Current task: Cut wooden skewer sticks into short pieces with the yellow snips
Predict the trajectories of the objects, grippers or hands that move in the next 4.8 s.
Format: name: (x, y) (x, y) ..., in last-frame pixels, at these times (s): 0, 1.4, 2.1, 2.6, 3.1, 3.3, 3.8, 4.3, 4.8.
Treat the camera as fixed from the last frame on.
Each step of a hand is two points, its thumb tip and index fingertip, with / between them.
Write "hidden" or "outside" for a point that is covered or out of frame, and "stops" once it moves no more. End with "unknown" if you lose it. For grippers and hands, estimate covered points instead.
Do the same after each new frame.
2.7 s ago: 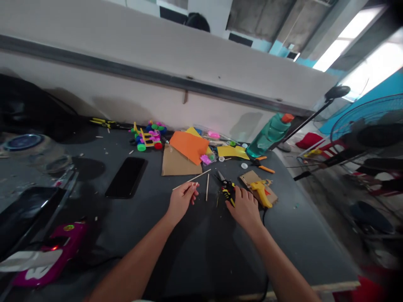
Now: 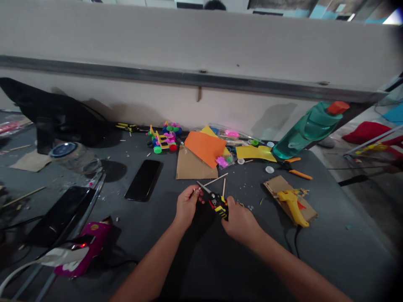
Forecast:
right hand: (226, 217)/(227, 209) (230, 221)/(230, 212) (228, 224)/(228, 215) (228, 222)/(228, 213) (227, 226)/(227, 216) (229, 224)/(228, 215) (228, 226)/(228, 216) (228, 228)/(227, 216) (228, 224)/(228, 215)

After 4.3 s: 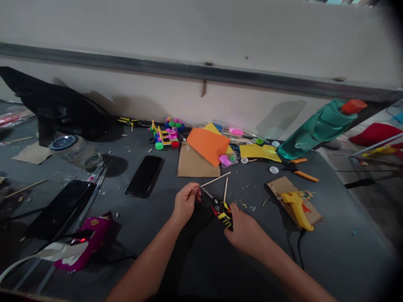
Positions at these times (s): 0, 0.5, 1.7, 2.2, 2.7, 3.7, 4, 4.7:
yellow and black snips: (221, 211) (224, 209) (229, 207) (220, 211) (219, 213) (248, 189) stops
short wooden skewer piece: (196, 187) (199, 187) (200, 187) (198, 186) (198, 188) (207, 200) (210, 203) (211, 198)
left hand: (198, 188)/(201, 192) (200, 188)/(203, 194) (199, 188)/(202, 193) (200, 187)/(202, 196) (200, 188)/(203, 196) (211, 204)/(204, 184) (215, 208)/(210, 190) (213, 203)/(210, 213)
right hand: (230, 228)/(229, 216) (229, 224)/(230, 215) (233, 221)/(234, 213) (227, 227)/(227, 216) (225, 228)/(227, 220) (211, 202)/(206, 206) (210, 205)/(208, 208) (212, 201)/(208, 197)

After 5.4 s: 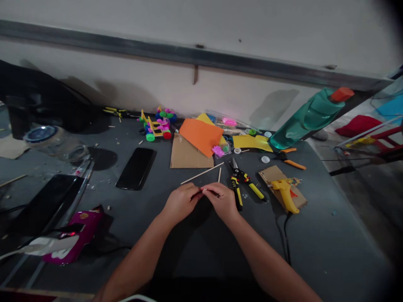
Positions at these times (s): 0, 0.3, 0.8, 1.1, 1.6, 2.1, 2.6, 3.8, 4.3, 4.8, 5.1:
yellow and black snips: (239, 178) (239, 178) (239, 178) (239, 178) (239, 178) (239, 178) (239, 178) (238, 178) (232, 192) (221, 198) (221, 197)
short wooden skewer piece: (201, 190) hidden hidden hidden (207, 189) (206, 190) (207, 189) (193, 175) stops
short wooden skewer piece: hidden hidden hidden hidden (208, 189) (208, 190) (208, 189) (195, 175) stops
left hand: (200, 193)/(201, 196) (199, 189)/(196, 194) (203, 191)/(198, 195) (203, 188)/(198, 194) (206, 193)/(206, 198) (207, 195)/(205, 199) (207, 196)/(206, 197) (195, 177)/(198, 178) (195, 179)/(198, 177) (196, 180)/(198, 178) (196, 182)/(197, 182)
right hand: (205, 191)/(201, 189) (203, 192)/(198, 193) (203, 193)/(200, 195) (204, 191)/(201, 193) (208, 186)/(206, 185) (209, 187)/(206, 187) (208, 189)/(206, 188) (233, 189)/(248, 174) (239, 208)/(238, 189) (229, 213)/(227, 193) (232, 210)/(228, 191)

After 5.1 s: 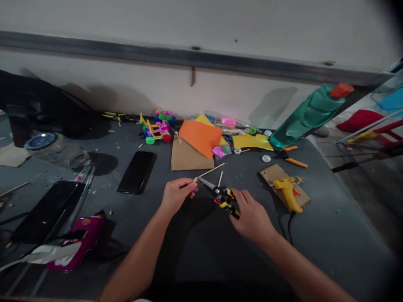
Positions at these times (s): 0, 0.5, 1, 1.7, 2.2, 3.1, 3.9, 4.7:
yellow and black snips: (223, 198) (227, 196) (220, 200) (218, 201) (216, 202) stops
right hand: (234, 211)/(230, 192) (238, 211)/(231, 191) (233, 218)/(226, 194) (228, 218)/(222, 198) (226, 220)/(222, 198) (223, 225)/(220, 208) stops

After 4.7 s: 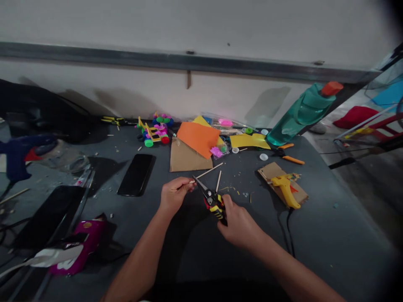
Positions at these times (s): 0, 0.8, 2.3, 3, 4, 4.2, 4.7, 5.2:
yellow and black snips: (214, 202) (233, 185) (214, 206) (241, 184) (239, 178) stops
short wooden skewer piece: (192, 182) (191, 177) (188, 179) (184, 174) (196, 185) (195, 177) (195, 161) (196, 160)
short wooden skewer piece: (193, 182) (193, 177) (189, 180) (187, 174) (197, 186) (195, 178) (196, 161) (197, 161)
left hand: (192, 184)/(195, 185) (193, 181)/(192, 178) (189, 181)/(190, 180) (184, 176)/(186, 174) (195, 186)/(193, 187) (190, 180)/(191, 179) (185, 178)/(188, 176) (185, 181)/(186, 178)
right hand: (223, 220)/(222, 208) (236, 200)/(240, 186) (224, 224)/(218, 207) (243, 195)/(252, 182) (197, 185)/(197, 184) (198, 172)/(197, 173) (197, 168)/(195, 168) (219, 167)/(213, 162)

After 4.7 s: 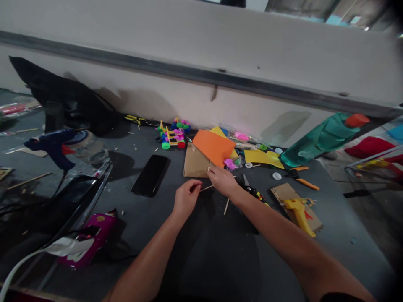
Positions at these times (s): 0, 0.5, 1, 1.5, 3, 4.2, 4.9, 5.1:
medium-length wooden skewer: (227, 206) (227, 206) (227, 206) (226, 204) (191, 181) (220, 205) (221, 206) (225, 211)
short wooden skewer piece: (210, 169) (212, 170) (212, 170) (212, 170) (213, 166) (220, 188) (218, 188) (214, 192)
left hand: (200, 186)/(203, 184) (199, 188)/(200, 186) (200, 193)/(199, 193) (199, 192)/(199, 190) (191, 177)/(190, 179) (217, 205)/(220, 187) (216, 205)/(220, 189) (211, 196)/(215, 196)
right hand: (211, 177)/(208, 177) (235, 180)/(230, 173) (251, 202)/(243, 197) (232, 199)/(230, 201) (212, 173)/(213, 170) (222, 189)/(220, 189) (220, 189)/(219, 190) (217, 194)/(215, 196)

